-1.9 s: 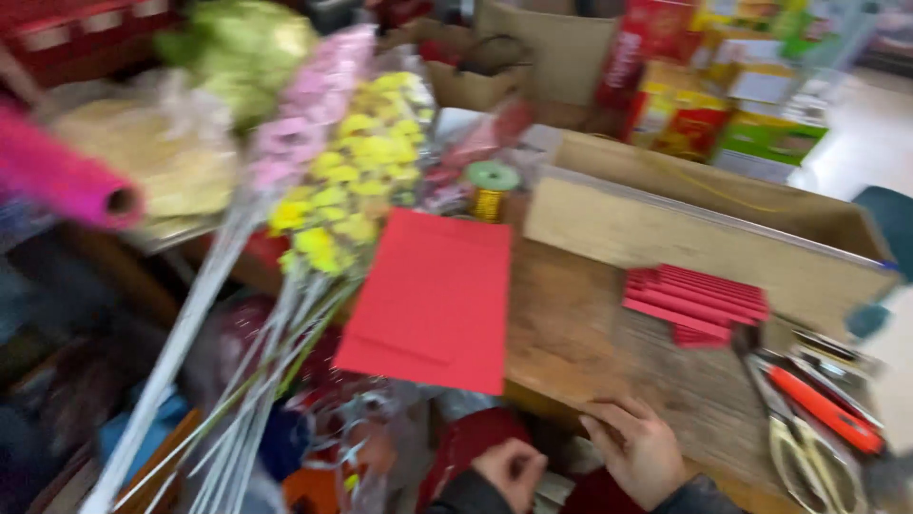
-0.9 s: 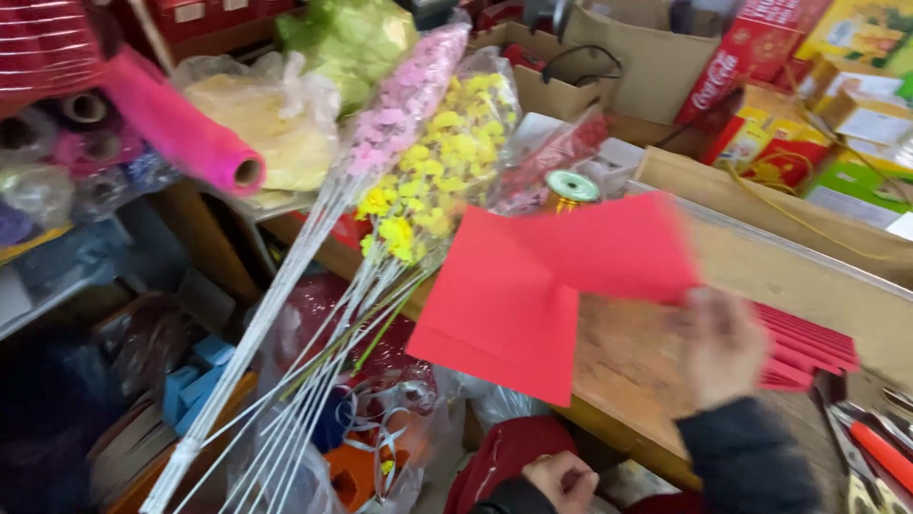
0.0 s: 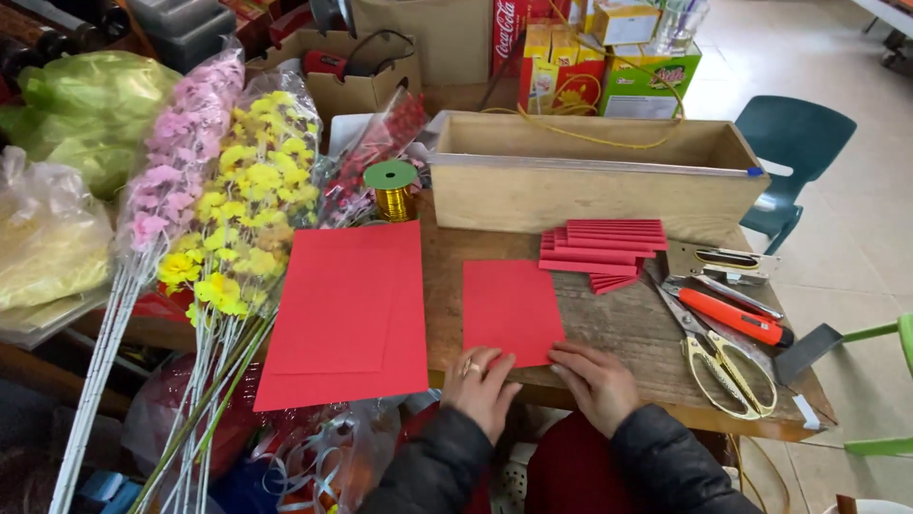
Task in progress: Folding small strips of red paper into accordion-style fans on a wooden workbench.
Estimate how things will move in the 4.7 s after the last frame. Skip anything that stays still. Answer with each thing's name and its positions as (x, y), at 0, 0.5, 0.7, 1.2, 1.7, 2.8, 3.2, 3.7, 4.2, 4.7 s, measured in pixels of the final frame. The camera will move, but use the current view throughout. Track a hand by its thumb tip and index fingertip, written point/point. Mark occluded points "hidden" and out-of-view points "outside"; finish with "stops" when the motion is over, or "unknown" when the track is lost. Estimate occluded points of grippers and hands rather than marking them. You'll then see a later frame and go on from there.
small red paper sheet: (511, 310) (514, 307) (515, 307) (522, 300) (529, 297) (522, 311) stops
left hand: (514, 383)/(511, 357) (522, 364)/(515, 358) (522, 367)/(518, 356) (545, 411)/(525, 352) (526, 369)/(518, 339) (560, 417)/(532, 354) (552, 418)/(534, 357) (549, 426)/(538, 358) (550, 427)/(536, 358) (542, 424)/(534, 355)
right hand: (558, 371)/(550, 353) (549, 367)/(544, 362) (545, 362)/(543, 361) (539, 353)/(540, 349) (554, 357)/(549, 353) (545, 357)/(546, 359) (549, 402)/(558, 358) (545, 409)/(557, 363) (545, 410)/(557, 363) (534, 408)/(542, 358)

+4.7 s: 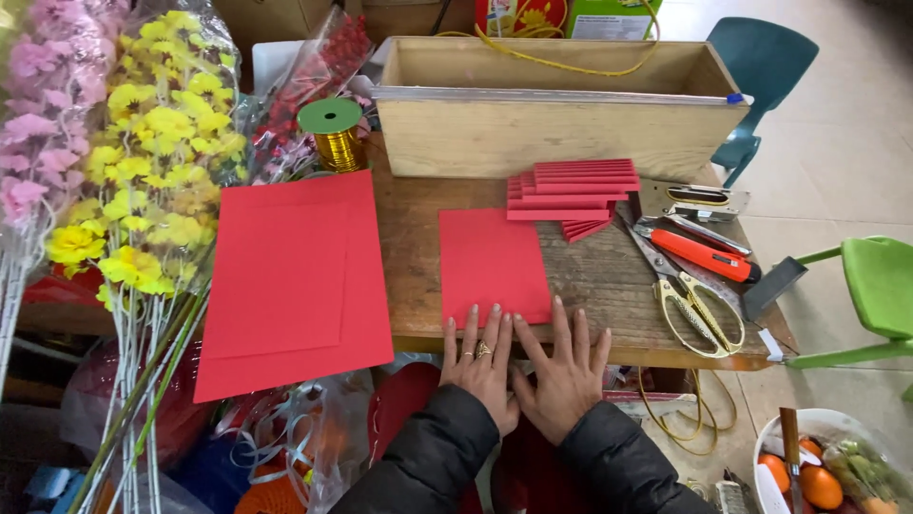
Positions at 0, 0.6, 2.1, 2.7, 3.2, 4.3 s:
small red paper sheet: (494, 266) (493, 265) (502, 295) (492, 291) (502, 278) (502, 266)
left hand: (519, 383)/(508, 315) (530, 391)/(508, 317) (502, 391)/(491, 332) (500, 359)/(503, 338) (497, 337)/(498, 308) (496, 322)/(496, 321)
right hand: (510, 369)/(517, 317) (536, 366)/(543, 317) (517, 356)/(503, 354) (526, 350)/(529, 310) (531, 331)/(518, 307) (530, 310)/(527, 305)

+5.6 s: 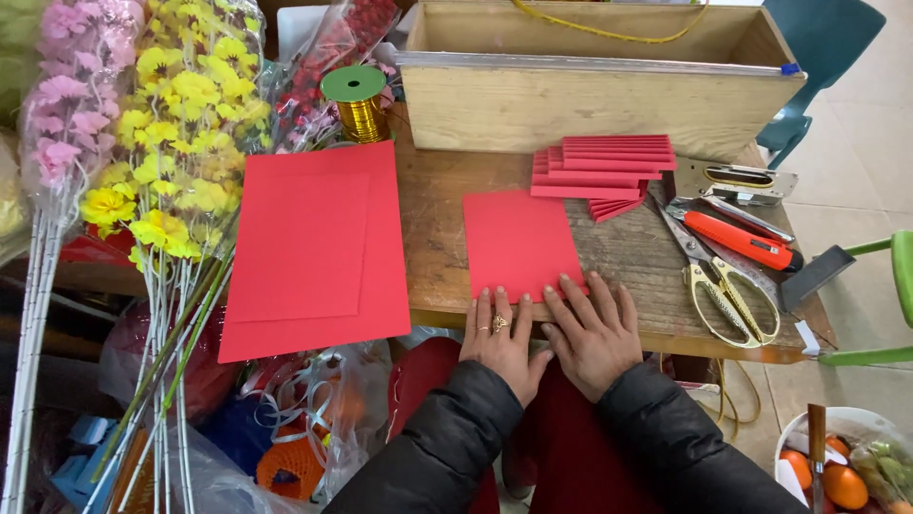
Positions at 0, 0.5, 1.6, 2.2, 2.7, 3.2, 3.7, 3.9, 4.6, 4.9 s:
left hand: (550, 354)/(527, 300) (543, 359)/(525, 299) (477, 358)/(478, 307) (497, 371)/(496, 340) (529, 341)/(521, 304) (519, 295)/(514, 293) (506, 292)/(513, 286) (511, 290)/(512, 287) (549, 332)/(521, 282) (537, 346)/(519, 284)
right hand: (547, 326)/(547, 287) (558, 331)/(575, 286) (578, 355)/(605, 309) (566, 326)/(562, 290) (574, 318)/(564, 287) (554, 300)/(548, 290) (552, 277)/(552, 273) (552, 278)/(553, 274) (549, 302)/(549, 280) (529, 320)/(531, 280)

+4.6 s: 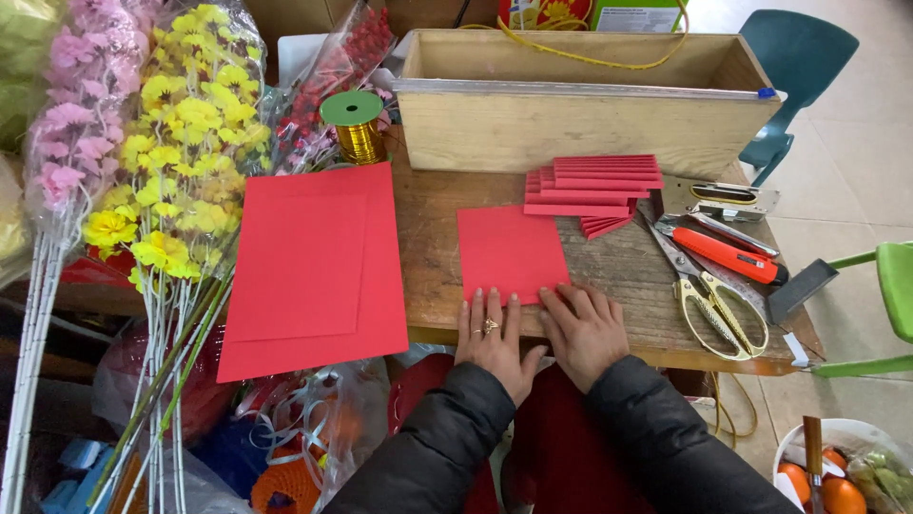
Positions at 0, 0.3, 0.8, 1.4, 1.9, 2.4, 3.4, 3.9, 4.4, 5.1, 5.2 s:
small red paper sheet: (512, 254) (512, 254) (511, 254) (512, 255) (513, 271) (525, 278) (513, 267) stops
left hand: (544, 346)/(515, 298) (532, 360)/(514, 299) (530, 362)/(514, 298) (547, 370)/(525, 297) (481, 352)/(470, 329) (502, 391)/(503, 383) (509, 315)/(507, 317) (512, 311)/(509, 307) (513, 311)/(507, 308) (516, 353)/(510, 302) (516, 354)/(511, 302)
right hand: (543, 317)/(543, 295) (524, 334)/(525, 295) (526, 336)/(538, 299) (564, 331)/(573, 295) (563, 358)/(579, 318) (544, 346)/(543, 339) (551, 314)/(545, 308) (546, 302)/(545, 297) (544, 302)/(542, 297) (519, 336)/(517, 305) (521, 334)/(522, 304)

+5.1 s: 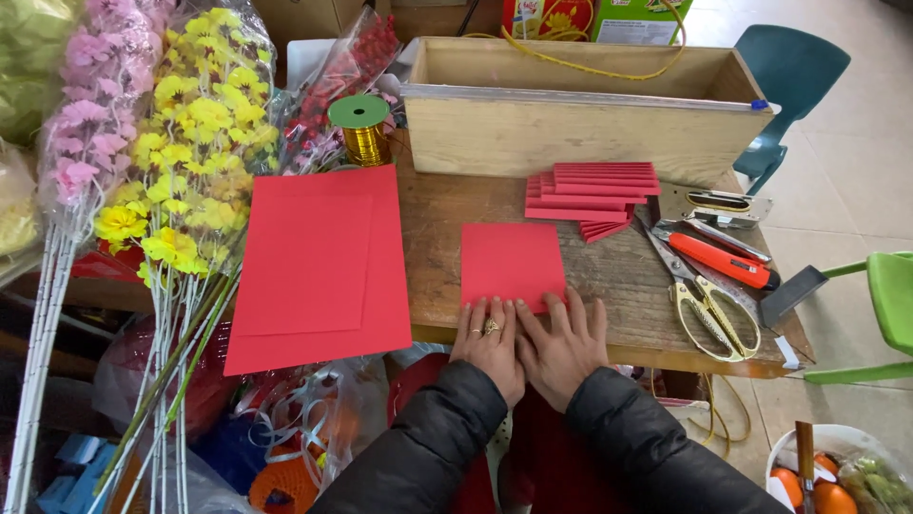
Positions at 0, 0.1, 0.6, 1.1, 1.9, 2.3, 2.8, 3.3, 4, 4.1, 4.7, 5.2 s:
small red paper sheet: (512, 267) (514, 267) (513, 266) (513, 268) (527, 293) (528, 250) (517, 278) stops
left hand: (516, 353)/(511, 303) (516, 354)/(512, 303) (561, 379)/(557, 307) (467, 376)/(463, 305) (507, 355)/(483, 331) (527, 311)/(539, 292) (504, 331)/(516, 314) (506, 314)/(507, 306) (508, 313)/(507, 313) (507, 314)/(506, 314) (512, 363)/(511, 306) (513, 368)/(515, 305)
right hand: (519, 336)/(518, 305) (522, 334)/(523, 305) (565, 332)/(565, 305) (567, 340)/(576, 298) (590, 294)/(576, 273) (571, 295)/(559, 276) (553, 327)/(546, 319) (547, 306)/(547, 301) (540, 316)/(548, 311) (541, 316)/(547, 312) (520, 344)/(523, 306) (559, 349)/(565, 307)

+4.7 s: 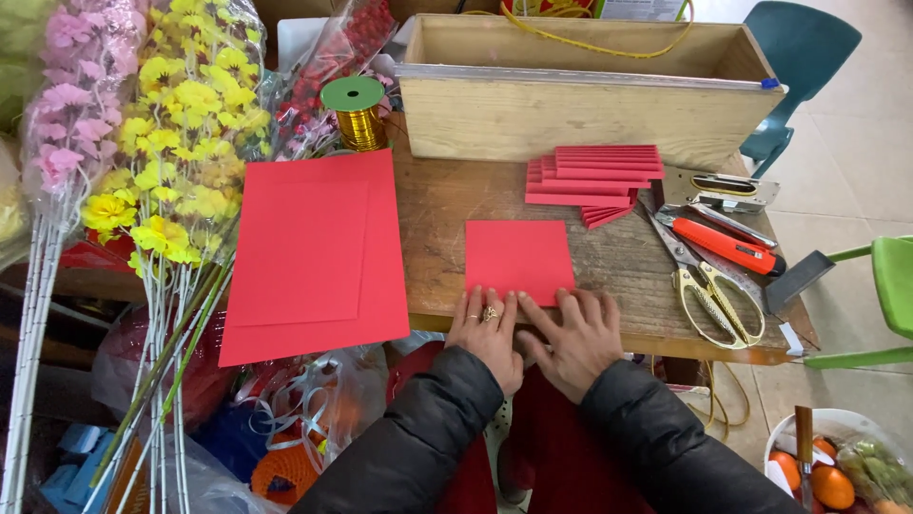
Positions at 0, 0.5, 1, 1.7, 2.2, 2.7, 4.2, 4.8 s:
small red paper sheet: (519, 261) (519, 260) (518, 262) (540, 281) (517, 267) (520, 254) (509, 259) (511, 257)
left hand: (511, 353)/(510, 295) (512, 358)/(514, 293) (480, 345)/(483, 293) (500, 381)/(519, 331) (510, 323)/(499, 282) (509, 285)/(522, 269) (506, 301)/(502, 293) (531, 330)/(510, 285)
right hand: (519, 334)/(523, 295) (559, 339)/(566, 295) (563, 346)/(572, 300) (546, 346)/(530, 348) (585, 297)/(584, 288) (583, 294)/(580, 259) (540, 288)/(538, 285) (536, 303)/(531, 286)

